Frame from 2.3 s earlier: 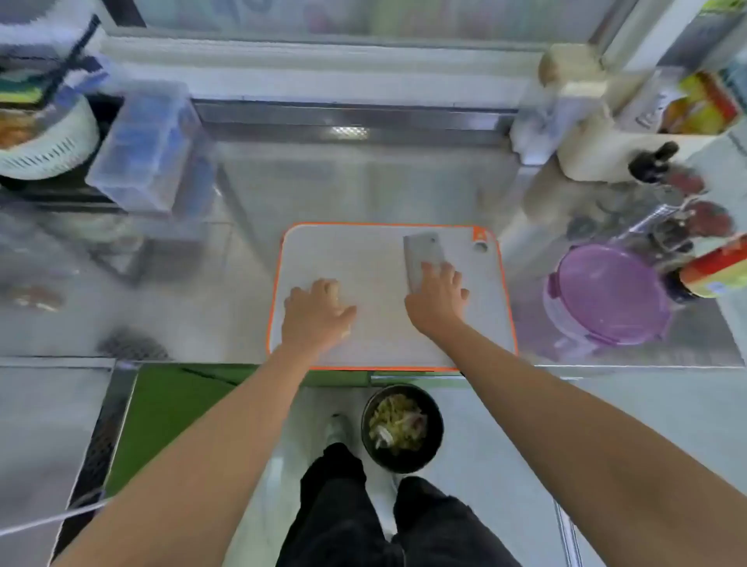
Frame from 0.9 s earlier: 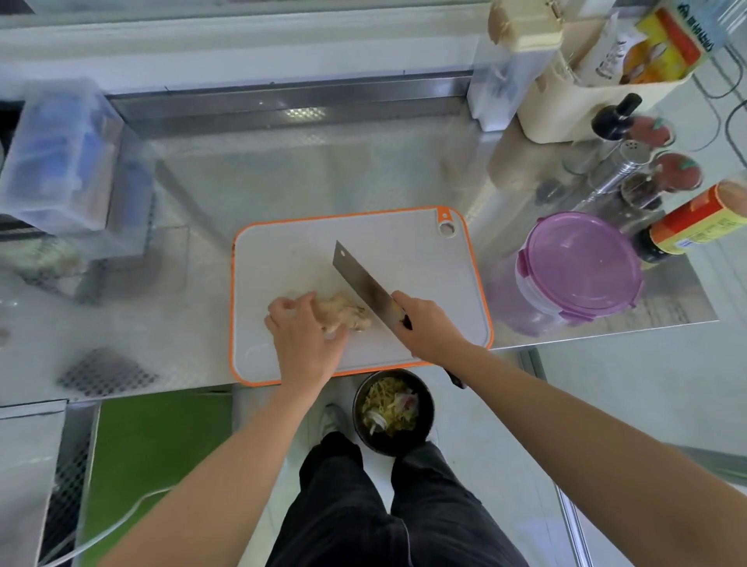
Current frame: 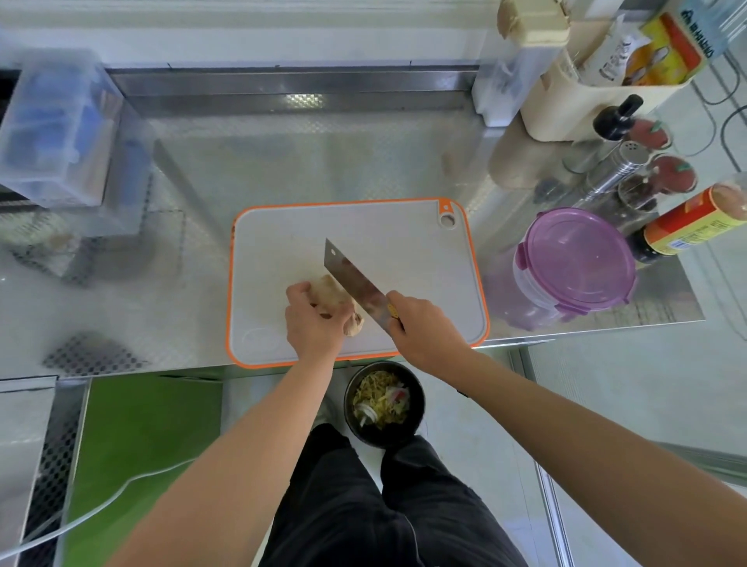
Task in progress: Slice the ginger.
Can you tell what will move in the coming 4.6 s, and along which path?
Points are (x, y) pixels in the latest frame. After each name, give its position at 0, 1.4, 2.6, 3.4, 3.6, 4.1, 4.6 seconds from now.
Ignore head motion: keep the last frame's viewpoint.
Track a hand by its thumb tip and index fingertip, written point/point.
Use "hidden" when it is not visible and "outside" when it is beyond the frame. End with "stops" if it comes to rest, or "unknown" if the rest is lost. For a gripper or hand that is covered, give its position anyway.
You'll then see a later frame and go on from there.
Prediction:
steel cleaver with black handle: (366, 293) (361, 293) (371, 278) (378, 299) (378, 299) (376, 301) (367, 294)
left hand: (352, 302)/(310, 286) (350, 298)/(312, 287) (355, 297)/(334, 310) (353, 298)/(343, 318) stops
right hand: (392, 315)/(396, 316) (391, 316)/(394, 317) (395, 302)/(400, 307) (410, 323)/(408, 322) (410, 324)/(410, 323) (411, 325)/(408, 325) (401, 320)/(397, 319)

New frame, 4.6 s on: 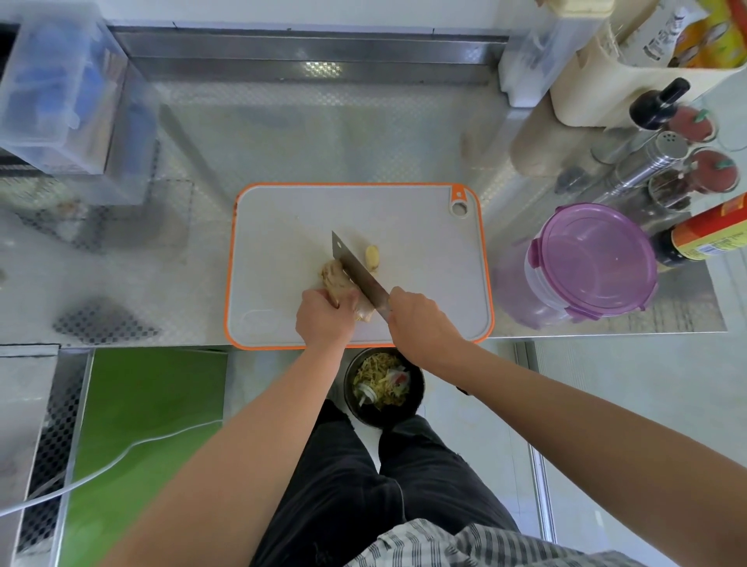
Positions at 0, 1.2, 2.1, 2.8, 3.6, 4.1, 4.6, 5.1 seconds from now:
steel cleaver with black handle: (368, 284) (425, 252) (292, 258) (289, 257) (381, 263) (381, 255) (381, 251) (384, 261)
large ginger root: (343, 286) (313, 273) (229, 281) (229, 271) (355, 289) (344, 290) (345, 287) (356, 283)
cluster of ginger trimmings: (372, 257) (372, 257) (270, 278) (251, 273) stops
left hand: (356, 284)/(343, 302) (325, 282)/(303, 286) (244, 288)/(227, 291) (244, 281)/(226, 279) (346, 308)/(349, 278) (267, 297)/(274, 280) (343, 300)/(344, 272) (347, 301)/(361, 284)
right hand: (401, 312)/(397, 312) (433, 284)/(433, 286) (303, 304)/(302, 282) (306, 288)/(302, 283) (393, 306)/(388, 289) (386, 290)/(385, 284) (395, 287)/(391, 290) (406, 289)/(407, 294)

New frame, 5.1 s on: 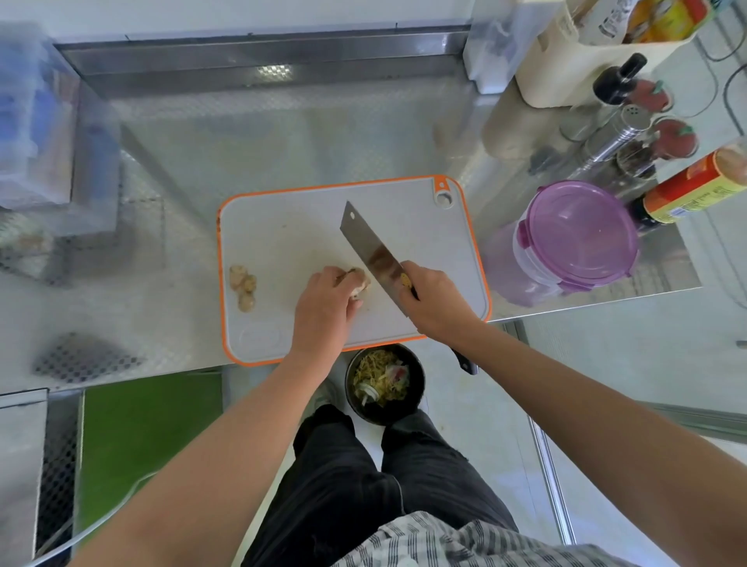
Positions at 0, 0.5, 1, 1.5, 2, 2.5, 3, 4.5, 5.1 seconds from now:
steel cleaver with black handle: (381, 260) (380, 261) (388, 274) (387, 283) (374, 282) (356, 275) (416, 247) (384, 266) (355, 253)
large ginger root: (354, 284) (352, 286) (347, 293) (350, 291) (352, 290) (351, 290) (346, 279) (338, 287) (342, 291)
left hand: (347, 304)/(360, 285) (349, 304)/(348, 281) (358, 301)/(343, 284) (364, 297)/(343, 286) (364, 293)/(345, 283) (363, 295)/(347, 289) (366, 273)/(361, 259) (348, 276)/(315, 271) (342, 272)/(323, 275)
right hand: (406, 284)/(408, 289) (407, 282)/(408, 286) (421, 289)/(430, 299) (423, 297)/(425, 300) (411, 300)/(406, 300) (397, 300)/(391, 293) (435, 269)/(433, 272) (403, 284)/(405, 299) (377, 266)/(380, 282)

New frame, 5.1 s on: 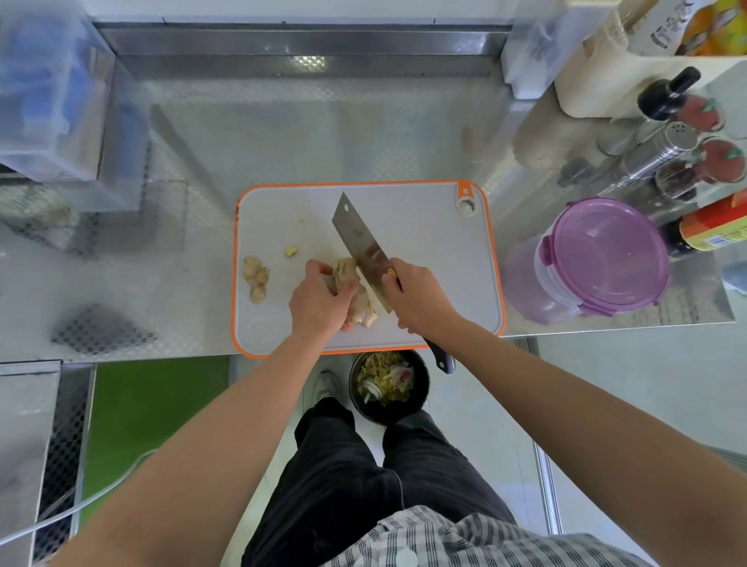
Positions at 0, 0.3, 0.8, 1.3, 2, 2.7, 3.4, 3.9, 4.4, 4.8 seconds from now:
steel cleaver with black handle: (370, 256) (371, 253) (362, 253) (382, 224) (413, 238) (412, 259) (390, 281) (400, 270) (393, 287) (405, 283)
large ginger root: (354, 292) (355, 292) (355, 292) (356, 296) (352, 294) (355, 299) (351, 289) (369, 301) (363, 295) (365, 286)
left hand: (355, 273)/(335, 274) (354, 273)/(334, 275) (357, 273)/(334, 274) (354, 267)/(329, 269) (338, 231)/(335, 230) (350, 305)/(350, 284) (365, 287)/(336, 273) (354, 319)/(369, 293) (372, 319)/(352, 264) (380, 313)/(350, 271)
right hand: (391, 271)/(392, 287) (392, 269)/(392, 284) (385, 273)/(384, 277) (402, 243)/(401, 256) (426, 259)/(425, 273) (427, 278)/(428, 291) (411, 297)/(417, 313) (421, 292)/(428, 308) (416, 302)/(420, 317) (426, 298)/(430, 315)

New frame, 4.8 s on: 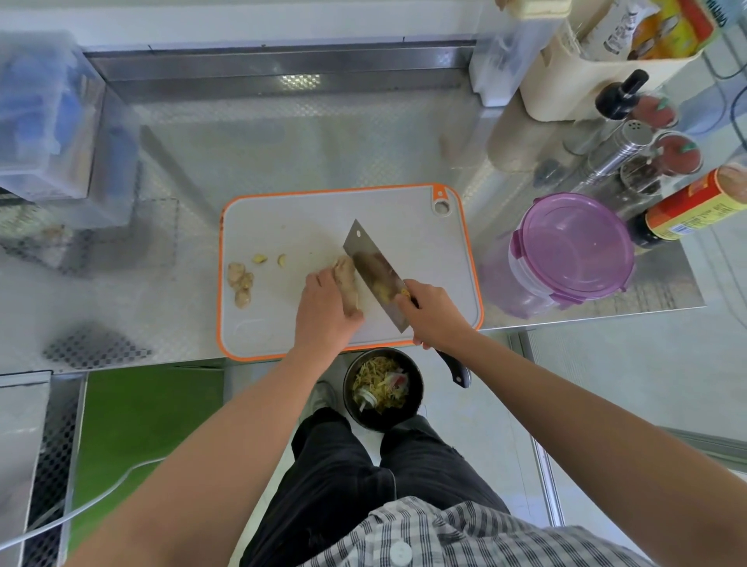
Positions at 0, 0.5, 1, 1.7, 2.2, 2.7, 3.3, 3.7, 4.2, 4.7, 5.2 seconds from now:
steel cleaver with black handle: (382, 279) (389, 279) (388, 270) (377, 272) (374, 256) (372, 266) (370, 262) (364, 263) (368, 261) (364, 261) (368, 255)
large ginger root: (347, 286) (362, 291) (360, 288) (356, 283) (353, 283) stops
left hand: (361, 311)/(331, 272) (354, 305)/(354, 286) (357, 299)/(354, 288) (350, 292)/(352, 279) (352, 292)/(353, 281) (352, 291)/(354, 281) (351, 293)/(345, 283) stops
right hand: (403, 294)/(407, 309) (409, 300)/(410, 306) (409, 293)/(410, 296) (405, 296)/(406, 294) (394, 283)/(397, 283) (400, 289)/(399, 287) (395, 284)/(396, 282) (390, 289)/(389, 288) (389, 283)/(394, 281) (394, 290)/(390, 285) (387, 280)/(394, 281)

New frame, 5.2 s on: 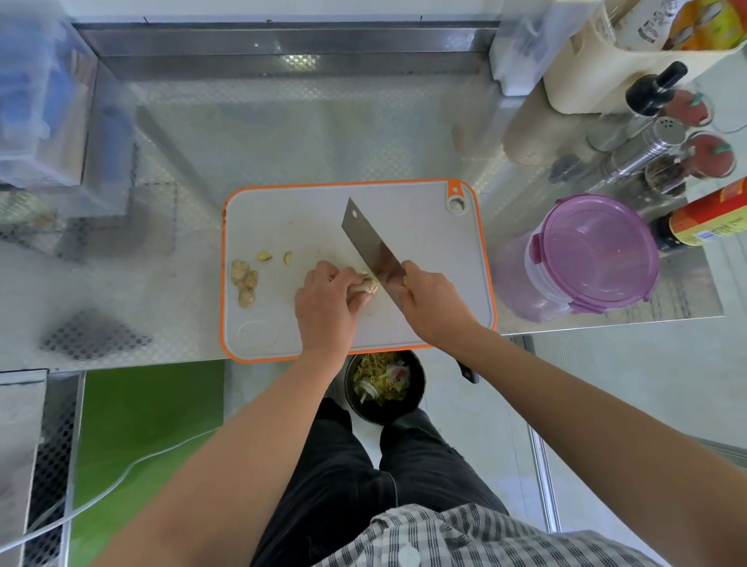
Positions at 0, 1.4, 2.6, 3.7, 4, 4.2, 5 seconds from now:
steel cleaver with black handle: (381, 258) (379, 262) (375, 266) (373, 267) (369, 265) (358, 255) (372, 269)
right hand: (400, 284)/(408, 287) (399, 287)/(409, 290) (402, 294)/(402, 292) (405, 295)/(401, 290) (403, 295)/(398, 292) (391, 289)/(385, 287) (406, 297)/(401, 293)

